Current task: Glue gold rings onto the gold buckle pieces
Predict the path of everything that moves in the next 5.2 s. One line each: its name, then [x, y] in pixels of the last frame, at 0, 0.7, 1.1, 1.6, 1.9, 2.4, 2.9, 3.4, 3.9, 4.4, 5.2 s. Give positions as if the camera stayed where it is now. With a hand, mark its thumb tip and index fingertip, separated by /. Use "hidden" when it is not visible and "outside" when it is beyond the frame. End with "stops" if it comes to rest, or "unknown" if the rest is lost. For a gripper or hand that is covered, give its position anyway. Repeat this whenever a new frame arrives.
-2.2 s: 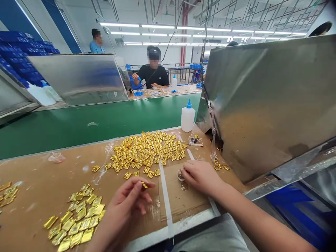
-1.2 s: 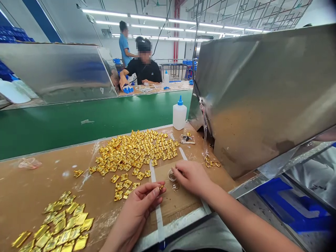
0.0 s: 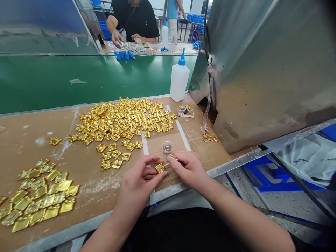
gold square buckle piece: [160, 168] [158, 165] [160, 166] [160, 165] [160, 165] [158, 164] [155, 170] [156, 175] [153, 172] [154, 175] [160, 180]
thin glue applicator stick: [167, 165] [170, 156] [172, 152] [166, 163] [166, 162] [169, 147] [170, 147] stops
left hand: [165, 172]/[158, 161] [160, 169]/[159, 163] [162, 170]/[159, 162] [163, 170]/[159, 162] [163, 170]/[158, 162] [161, 168]/[154, 160] [160, 172]/[150, 160] [160, 177]/[149, 161] [158, 174]/[144, 159] [158, 178]/[143, 163] unknown
right hand: [168, 159]/[180, 169] [171, 143]/[181, 151] [175, 143]/[185, 155] [168, 156]/[181, 165] [168, 156]/[181, 166] [170, 146]/[182, 156] [169, 147]/[181, 152] [166, 220]/[162, 187] [220, 176]/[211, 161] [235, 164]/[209, 180] [209, 143]/[207, 143]

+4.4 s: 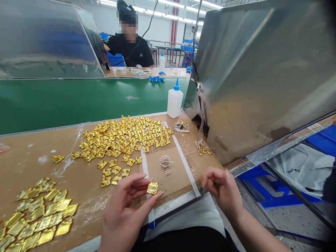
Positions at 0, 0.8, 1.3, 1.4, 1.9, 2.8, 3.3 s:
gold square buckle piece: [153, 188] [159, 193] [162, 196] [163, 196] [163, 198] stops
gold ring: hidden [201, 152] [186, 171] [183, 175] [177, 171] [164, 185] [163, 193]
right hand: [223, 175]/[203, 191] [203, 156]/[201, 157] [190, 170]/[185, 175] [187, 172]/[181, 177] [184, 172]/[172, 173] [171, 209]/[159, 190] [168, 215]/[156, 201]

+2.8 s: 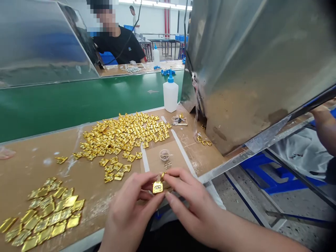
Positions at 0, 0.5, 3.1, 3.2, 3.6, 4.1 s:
gold square buckle piece: [158, 187] [159, 188] [162, 216] [165, 216] [159, 203] [158, 195]
gold ring: [162, 177] [162, 184] [160, 207] [162, 206] [164, 199] [160, 200]
left hand: [160, 190]/[157, 177] [157, 191]/[163, 179] [162, 217]/[167, 212] [162, 216]/[168, 215] unknown
right hand: [169, 198]/[157, 181] [168, 204]/[156, 192] [169, 206]/[168, 192] [166, 212]/[165, 199] [158, 215]/[163, 199] [162, 206]/[161, 208]

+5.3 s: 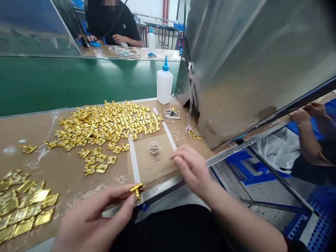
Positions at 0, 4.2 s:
gold square buckle piece: [136, 188] outside
left hand: [134, 196]/[131, 188] outside

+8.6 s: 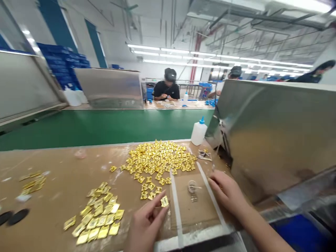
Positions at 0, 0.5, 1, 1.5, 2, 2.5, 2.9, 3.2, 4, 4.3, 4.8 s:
thin glue applicator stick: [196, 187] hidden hidden hidden [196, 183] [191, 196] [191, 196] [191, 198] [198, 186] [191, 196] [191, 196]
gold square buckle piece: [164, 202] [179, 194] [181, 197] [181, 198] [182, 199] [184, 202] stops
left hand: [167, 206]/[164, 194] [184, 199]/[178, 190] [186, 200]/[179, 192] [186, 201]/[180, 193] [186, 201]/[180, 194] [190, 206]/[184, 197] stops
right hand: [210, 181]/[212, 186] [194, 184]/[200, 188] [191, 182]/[198, 188] [191, 180]/[199, 186] [197, 175]/[205, 184] [195, 187]/[199, 199] [193, 188]/[198, 200] [193, 190]/[199, 203] [199, 182]/[206, 193] [193, 193]/[198, 203] [192, 192]/[195, 201]

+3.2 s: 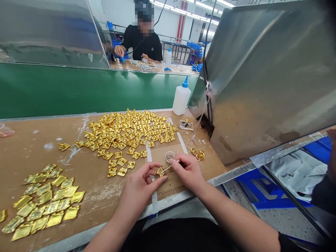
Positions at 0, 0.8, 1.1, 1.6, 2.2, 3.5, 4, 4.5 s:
thin glue applicator stick: [167, 169] [176, 156] [167, 167] [167, 167] [167, 168] [176, 157] stops
gold square buckle piece: [161, 172] [160, 169] [160, 170] [161, 171] [161, 171] [155, 167] [160, 170] hidden
gold ring: hidden hidden hidden hidden hidden hidden [196, 153] [188, 182]
left hand: [165, 176]/[160, 167] [163, 173]/[160, 166] [164, 174]/[160, 166] [164, 174]/[161, 166] [164, 174]/[162, 166] [160, 172]/[153, 160] [163, 176]/[158, 162] unknown
right hand: [170, 161]/[176, 171] [177, 151]/[183, 162] [170, 163]/[174, 172] [168, 162]/[172, 170] [169, 163]/[174, 173] [191, 151]/[195, 150] [195, 153]/[196, 153] [189, 182]/[191, 177]

